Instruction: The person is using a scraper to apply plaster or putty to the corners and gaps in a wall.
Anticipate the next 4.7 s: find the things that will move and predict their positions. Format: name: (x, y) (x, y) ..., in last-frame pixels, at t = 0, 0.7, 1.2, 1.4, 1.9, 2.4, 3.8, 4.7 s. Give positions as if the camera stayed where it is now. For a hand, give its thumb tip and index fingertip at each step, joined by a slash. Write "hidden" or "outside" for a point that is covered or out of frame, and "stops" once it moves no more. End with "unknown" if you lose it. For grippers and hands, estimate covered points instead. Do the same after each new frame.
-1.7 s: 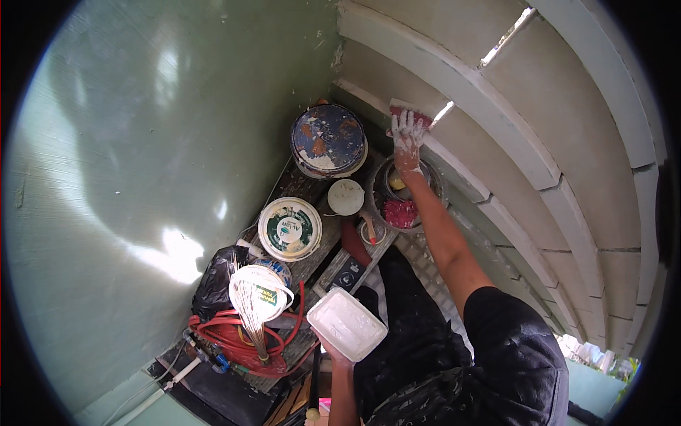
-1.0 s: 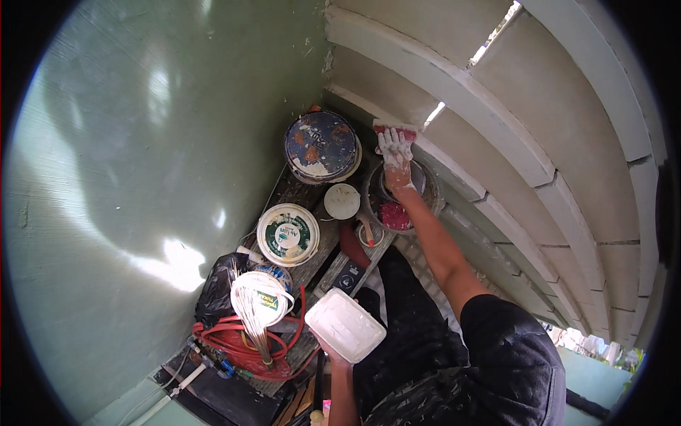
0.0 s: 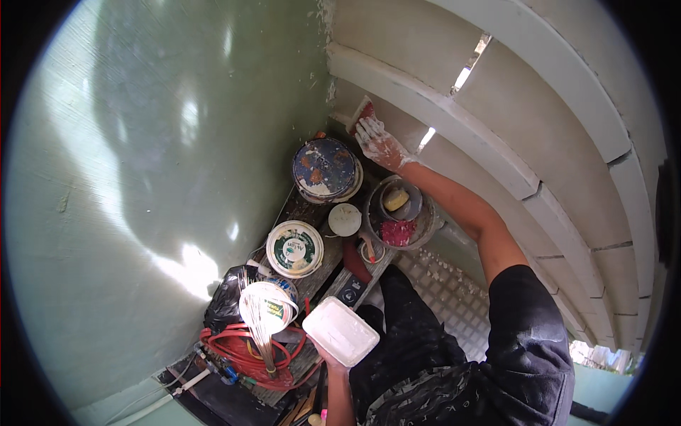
red plaster scraper: (362, 115) (388, 115) (400, 143) (411, 144) (410, 142) (404, 144) (391, 136) (335, 118)
white rectangular plaster tub: (340, 331) (347, 329) (352, 327) (353, 328) (348, 335) (349, 338) (361, 335) (364, 330)
right hand: (370, 150)/(360, 136) (395, 151)/(391, 144) (409, 170)/(403, 162) (418, 180)/(415, 175) (416, 166)/(414, 162) (410, 173)/(406, 169) (388, 157)/(383, 153) (343, 134)/(342, 132)

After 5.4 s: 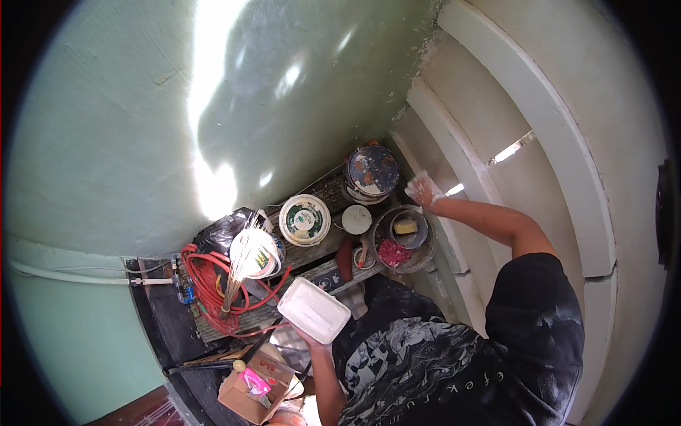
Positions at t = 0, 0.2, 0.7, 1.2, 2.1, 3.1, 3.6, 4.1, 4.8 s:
red plaster scraper: (417, 179) (417, 151) (431, 175) (435, 171) (391, 138) (402, 126) (414, 179) (396, 193) (417, 139)
white rectangular plaster tub: (314, 310) (313, 311) (308, 311) (302, 307) (313, 319) hidden hidden (298, 309) (299, 306)
left hand: (288, 315)/(304, 290) (284, 315)/(303, 290) (280, 313)/(299, 289) (273, 307)/(291, 284) (288, 328)/(297, 302) unknown
right hand: (415, 198)/(409, 191) (414, 179)/(409, 171) (428, 205)/(426, 193) (430, 197)/(428, 186) (393, 153)/(391, 153) (400, 147)/(395, 143) (411, 191)/(409, 188) (391, 202)/(386, 198) (412, 162)/(410, 155)

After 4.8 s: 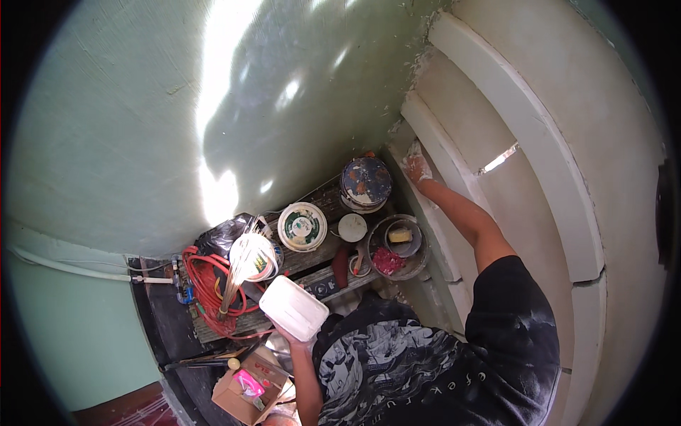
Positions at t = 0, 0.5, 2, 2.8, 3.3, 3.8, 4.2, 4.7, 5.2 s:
red plaster scraper: (413, 150) (430, 190) (411, 164) (412, 178) (433, 210) (437, 189) (429, 175) (434, 182) (405, 158)
left hand: (266, 312)/(286, 287) (264, 307)/(284, 284) (270, 326)/(281, 300) (276, 332)/(282, 306) (273, 325)/(285, 300) (268, 309)/(284, 288) (266, 310)/(283, 289) (262, 314)/(279, 291) (268, 327)/(279, 302)
right hand: (407, 173)/(405, 166) (422, 215)/(424, 206) (407, 188)/(406, 180) (405, 200)/(405, 194) (423, 225)/(422, 218) (423, 212)/(426, 203) (423, 203)/(424, 193) (424, 210)/(426, 201) (399, 179)/(399, 173)

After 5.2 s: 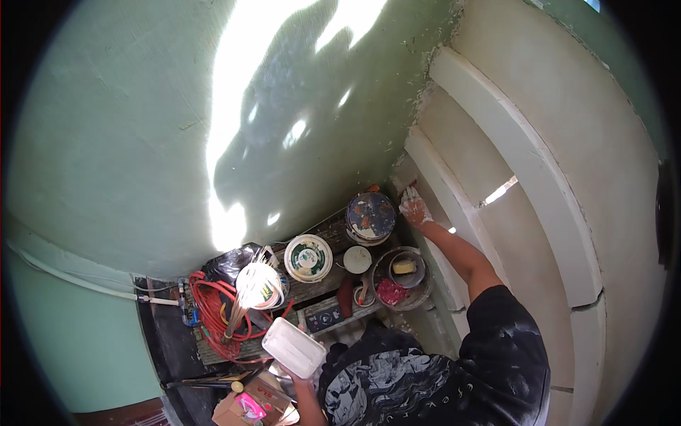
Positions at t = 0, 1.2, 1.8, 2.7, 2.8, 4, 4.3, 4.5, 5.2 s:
red plaster scraper: (409, 191) (427, 214) (418, 320) (417, 260) (416, 253) (438, 262) (408, 367) (412, 408) outside
white rectangular plaster tub: (294, 347) (283, 338) (277, 336) (294, 344) (292, 346) (279, 383) (305, 366) (344, 375) outside
left hand: (273, 353)/(284, 330) (258, 334)/(285, 316) (246, 326)/(286, 315) (263, 338)/(291, 320) (261, 344)/(286, 324) (253, 384)/(273, 361) (285, 348)/(316, 345) (333, 355)/(364, 360) (444, 425)/(451, 422)
right hand: (403, 211)/(404, 205) (421, 244)/(422, 231) (416, 329)/(418, 319) (424, 276)/(427, 264) (422, 269)/(423, 255) (420, 276)/(420, 271) (408, 379)/(409, 367) (412, 419)/(418, 412) outside

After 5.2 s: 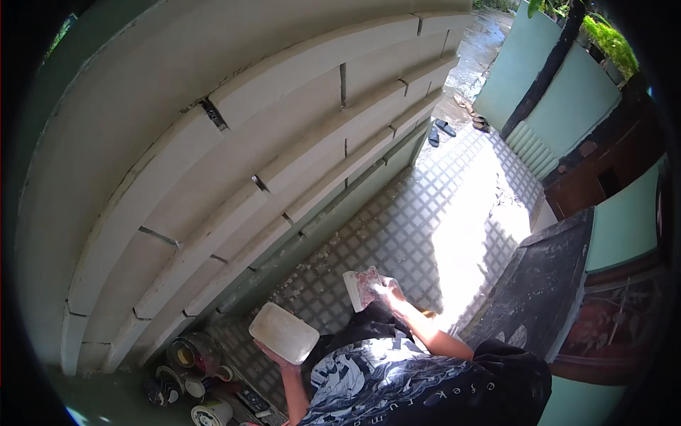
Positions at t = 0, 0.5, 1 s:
red plaster scraper: (363, 288) (427, 238) (441, 202)
white rectangular plaster tub: (284, 333) (351, 243) (390, 176)
left hand: (253, 341)/(267, 314) (322, 230)/(345, 225) (368, 157)/(388, 163)
right hand: (370, 286)/(365, 281) (440, 239)/(438, 237) (450, 206)/(454, 206)

